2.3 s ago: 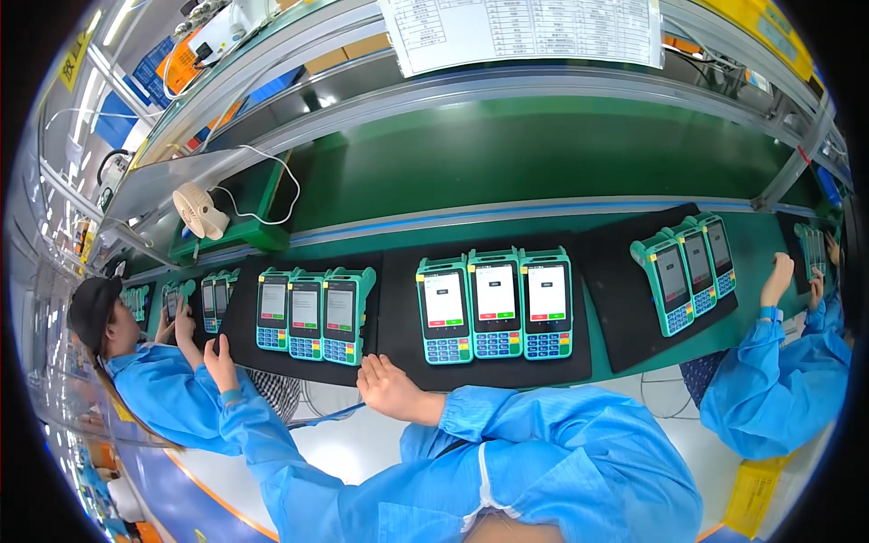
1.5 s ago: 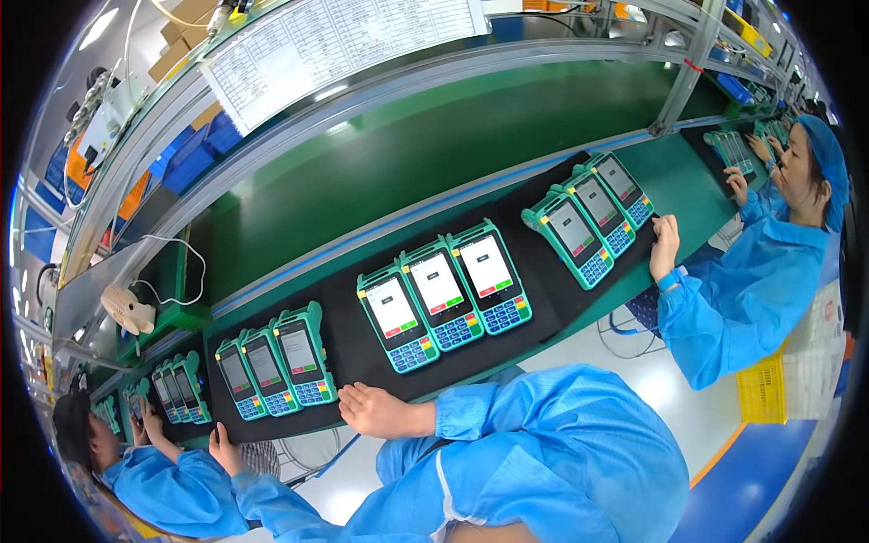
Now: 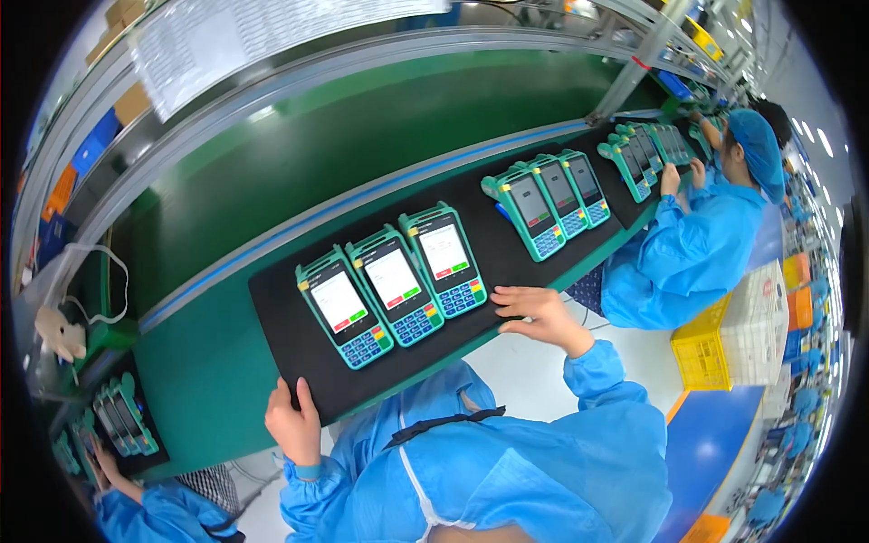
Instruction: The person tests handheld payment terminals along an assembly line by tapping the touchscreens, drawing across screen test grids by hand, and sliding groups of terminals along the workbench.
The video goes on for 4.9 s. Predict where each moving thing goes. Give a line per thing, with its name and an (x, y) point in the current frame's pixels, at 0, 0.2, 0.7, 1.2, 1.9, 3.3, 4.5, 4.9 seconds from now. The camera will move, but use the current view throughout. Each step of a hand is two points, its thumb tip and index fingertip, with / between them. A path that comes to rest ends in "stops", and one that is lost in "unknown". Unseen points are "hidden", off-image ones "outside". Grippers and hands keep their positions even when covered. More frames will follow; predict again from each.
left hand: (300, 385)/(287, 382) (303, 366)/(285, 351) (345, 347)/(326, 325) (419, 330)/(417, 311) (365, 347)/(361, 328) (385, 353)/(387, 329) (410, 315)/(407, 292) (397, 312)/(397, 285)
right hand: (503, 324)/(500, 310) (538, 232)/(516, 217) (464, 251)/(451, 232) (457, 278)/(450, 233) (466, 270)/(458, 234) (477, 295)/(462, 286) (438, 276)/(420, 267) (443, 267)/(426, 259)

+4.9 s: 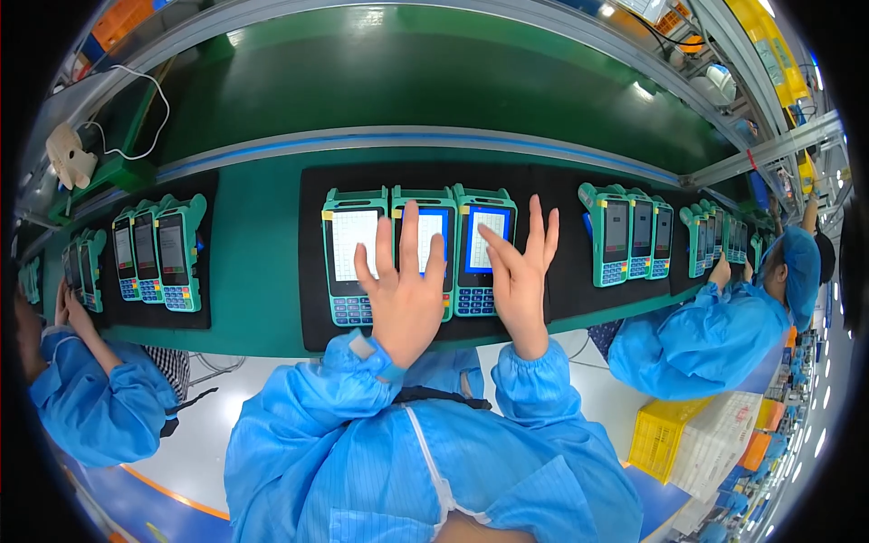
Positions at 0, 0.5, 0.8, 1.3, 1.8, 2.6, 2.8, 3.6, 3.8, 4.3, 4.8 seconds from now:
left hand: (421, 274)/(434, 247) (421, 252)/(430, 221) (411, 290)/(423, 269) (404, 248)/(416, 220) (396, 298)/(412, 274) (362, 288)/(372, 264) (336, 291)/(339, 276) (362, 317)/(336, 296) (379, 325)/(343, 296) stops
right hand: (492, 250)/(478, 233) (497, 230)/(483, 215) (497, 271)/(484, 255) (509, 233)/(494, 219) (509, 283)/(497, 269) (460, 266)/(446, 249) (438, 238)/(423, 223) (446, 265)/(432, 248) (378, 245)/(357, 229) (413, 245)/(393, 229) (396, 297)/(374, 283)

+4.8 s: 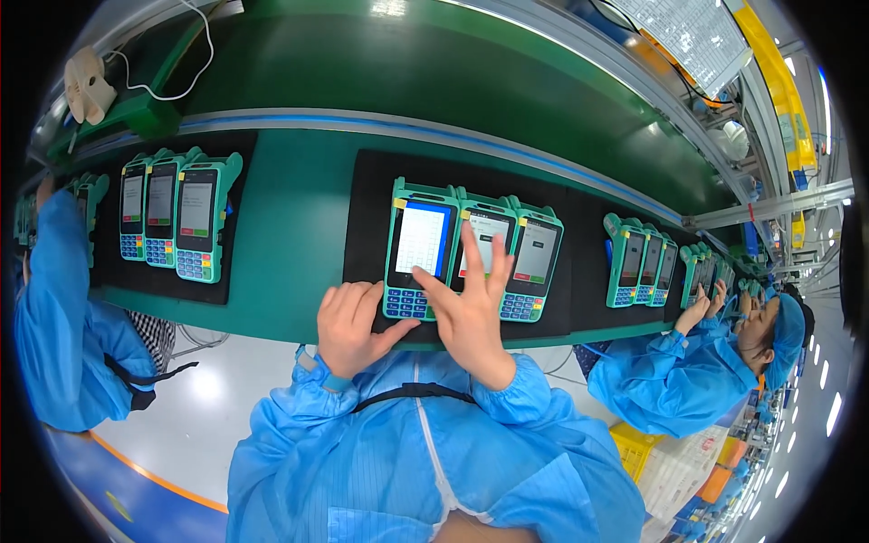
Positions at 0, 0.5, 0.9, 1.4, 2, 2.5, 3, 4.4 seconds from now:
left hand: (412, 321)/(382, 285) (417, 322)/(384, 285) (415, 322)/(383, 288) (417, 322)/(385, 288) (399, 330)/(364, 293) (395, 330)/(360, 292) (400, 329)/(362, 290) (229, 251)/(228, 227)
right hand: (433, 294)/(415, 278) (429, 227)/(414, 212) (434, 292)/(414, 277) (445, 247)/(429, 232) (436, 248)/(419, 229) (442, 272)/(426, 252) (416, 267)/(400, 253) (307, 267)/(294, 238)

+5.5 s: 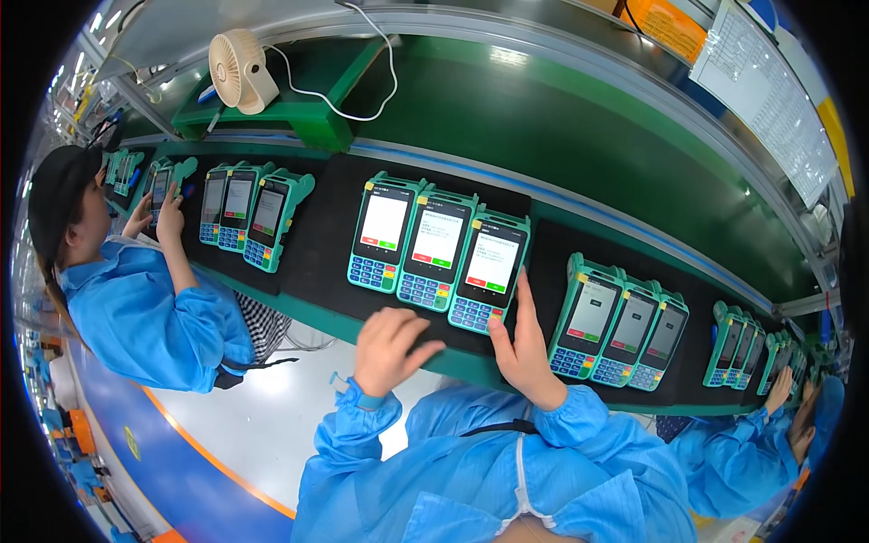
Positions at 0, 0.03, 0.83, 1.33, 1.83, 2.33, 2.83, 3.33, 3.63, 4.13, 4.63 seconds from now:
three green payment terminals on a black mat: (434, 250) (435, 250) (419, 264) (434, 278) (434, 278) (404, 264) (395, 260) (395, 255) (392, 255) stops
left hand: (426, 336)/(416, 316) (439, 349)/(429, 325) (408, 351)/(415, 344) (404, 329)/(381, 287) (413, 322)/(394, 286) (299, 269)/(278, 259) (292, 263)/(274, 280) (291, 262)/(274, 279) (290, 260)/(271, 275) (279, 252)/(261, 262) (285, 261)/(265, 258)
right hand: (494, 320)/(523, 272) (490, 321)/(521, 272) (470, 368)/(482, 333) (486, 364)/(497, 361) (489, 359)/(503, 332) (446, 379)/(468, 330) (455, 355)/(464, 330) (453, 360)/(461, 342) (452, 361)/(461, 344) (458, 365)/(465, 346) (459, 367)/(465, 347)

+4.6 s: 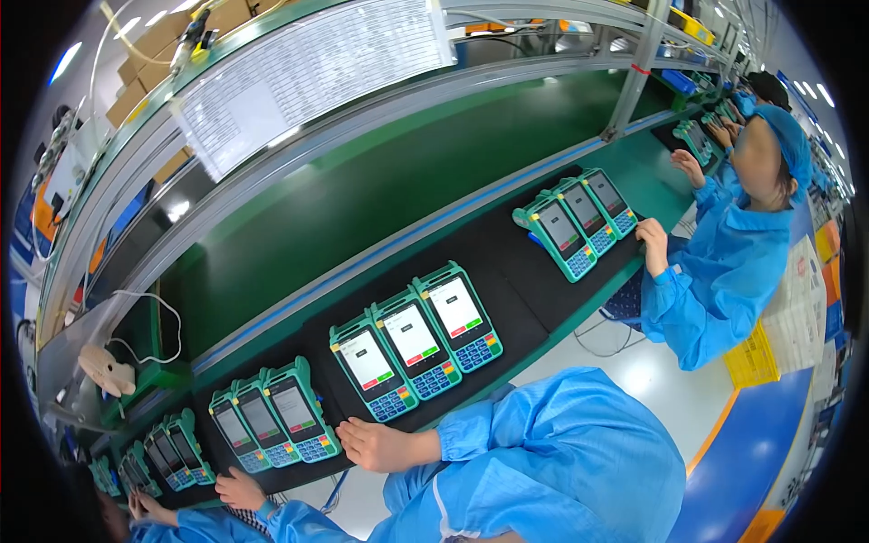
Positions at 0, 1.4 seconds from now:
left hand: (230, 469)/(219, 476) (259, 473)/(243, 465)
right hand: (357, 458)/(348, 442) (397, 441)/(376, 426)

